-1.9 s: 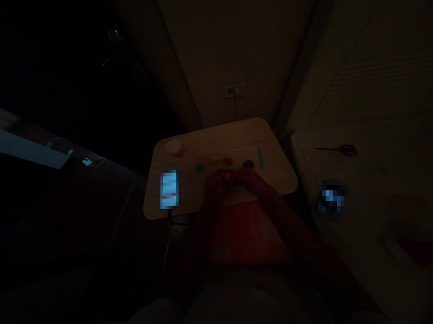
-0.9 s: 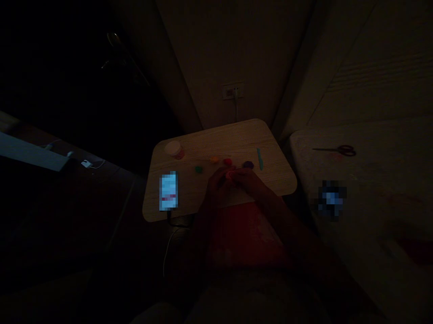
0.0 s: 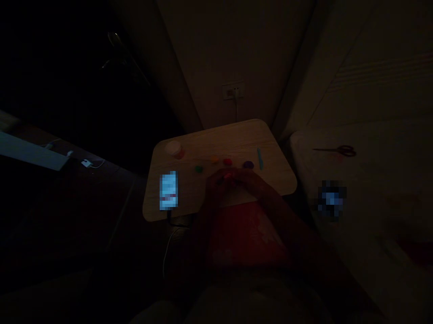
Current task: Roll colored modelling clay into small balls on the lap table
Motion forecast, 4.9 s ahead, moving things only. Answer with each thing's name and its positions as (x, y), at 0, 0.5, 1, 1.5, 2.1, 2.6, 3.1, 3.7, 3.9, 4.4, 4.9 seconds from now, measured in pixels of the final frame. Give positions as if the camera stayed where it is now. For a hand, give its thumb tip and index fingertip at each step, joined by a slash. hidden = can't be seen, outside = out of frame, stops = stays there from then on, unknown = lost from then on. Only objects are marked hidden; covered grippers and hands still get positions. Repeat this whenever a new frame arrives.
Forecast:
left hand: (231, 175)/(235, 172) (233, 178)/(235, 170) (229, 174)/(232, 179) (232, 176)/(232, 170) (232, 177)/(231, 175) (234, 179)/(233, 177) (229, 173)/(228, 176) stops
right hand: (231, 175)/(230, 180) (233, 172)/(233, 182) (232, 172)/(229, 182) (228, 175)/(228, 174) (229, 177)/(229, 177) (231, 175)/(229, 179) (239, 166)/(241, 174) (236, 169)/(231, 168) (235, 170)/(231, 170) (236, 172)/(234, 177) (235, 171)/(231, 172)

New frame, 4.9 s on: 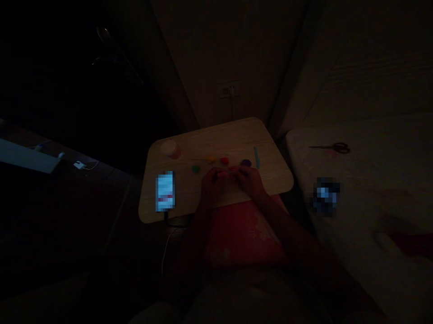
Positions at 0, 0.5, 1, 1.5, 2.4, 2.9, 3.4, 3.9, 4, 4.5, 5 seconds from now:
right hand: (232, 170)/(228, 172) (233, 170)/(230, 174) (232, 170)/(228, 173) (233, 171)/(231, 172) (235, 168)/(235, 176) (235, 167)/(231, 168) (238, 165)/(241, 179) (238, 166)/(232, 167) (237, 165)/(231, 167) (237, 166)/(234, 171) (241, 164)/(240, 175)

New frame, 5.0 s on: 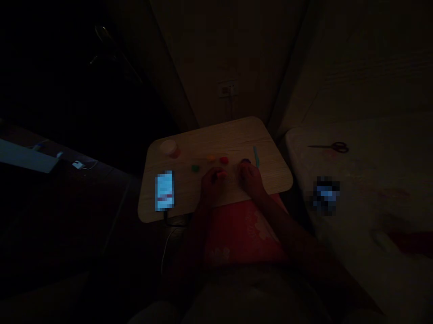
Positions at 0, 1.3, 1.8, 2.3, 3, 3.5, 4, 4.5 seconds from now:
pink clay lump: (220, 175) (220, 173) (217, 173) (200, 177) (200, 175) (197, 177) (194, 178) (192, 179)
left hand: (225, 173)/(224, 174) (225, 172)/(224, 174) (223, 172)/(222, 174) (206, 168)/(206, 172) (205, 168)/(205, 172) (198, 170)/(199, 174) (192, 172)/(193, 176) (191, 172)/(192, 178)
right hand: (240, 163)/(239, 174) (235, 167)/(231, 165) (235, 177)/(227, 172) (218, 206)/(217, 181) (217, 211)/(218, 182) (219, 204)/(217, 176) (209, 196)/(204, 175) (220, 202)/(213, 181)

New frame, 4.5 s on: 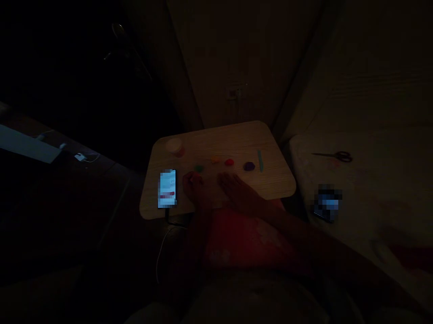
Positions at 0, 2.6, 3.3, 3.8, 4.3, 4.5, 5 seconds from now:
pink clay lump: (196, 179) hidden hidden (196, 194) (196, 196) (199, 195) hidden
right hand: (222, 204)/(216, 182) (212, 198)/(203, 184) (206, 197)/(197, 180) (199, 199)/(187, 188) (212, 202)/(201, 187) (206, 207)/(195, 196) (209, 199)/(200, 183)

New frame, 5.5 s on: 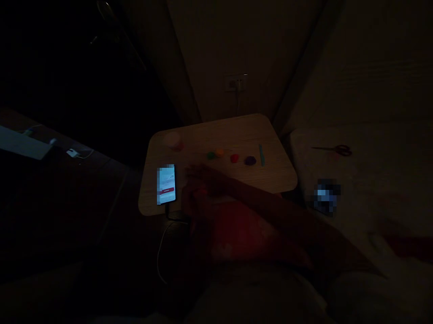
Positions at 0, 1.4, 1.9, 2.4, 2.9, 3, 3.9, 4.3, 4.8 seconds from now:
pink clay lump: hidden (205, 190) (205, 186) (210, 171) stops
left hand: (198, 189)/(202, 191) (203, 186)/(205, 190) (207, 182)/(208, 188) (212, 167)/(212, 174) (216, 168)/(216, 173) stops
right hand: (196, 190)/(186, 180) (240, 197)/(224, 189) (245, 191)/(236, 190) (236, 173)/(234, 174) (237, 167)/(234, 175) (238, 166)/(233, 175) (239, 167)/(232, 168) (235, 171)/(232, 173) (234, 171)/(230, 172)

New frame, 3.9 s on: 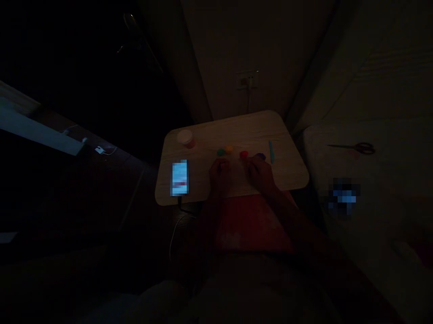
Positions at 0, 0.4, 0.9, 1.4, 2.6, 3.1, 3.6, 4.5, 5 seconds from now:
pink clay lump: (223, 165) (222, 167) (222, 167) (222, 165) (220, 165) (219, 165) (221, 164) (233, 169) (233, 172)
red clay ball: (244, 155) (244, 155) (244, 155) (244, 155) (241, 155) (232, 146) stops
purple clay ball: (260, 157) (260, 157) (260, 157) (260, 157) hidden hidden (245, 147) stops
left hand: (228, 162)/(228, 165) (226, 162)/(226, 166) (226, 163)/(226, 166) (226, 162)/(226, 165) (223, 162)/(222, 163) (223, 163)/(223, 163) (227, 162)/(224, 160) (236, 165)/(234, 159) (238, 168)/(240, 170)
right hand: (247, 163)/(240, 163) (243, 166)/(240, 168) (242, 167)/(238, 167) (239, 166)/(232, 166) (241, 158)/(243, 150) (233, 150)/(231, 143) (245, 152)/(244, 146) (236, 172)/(233, 169) (238, 173)/(233, 172)

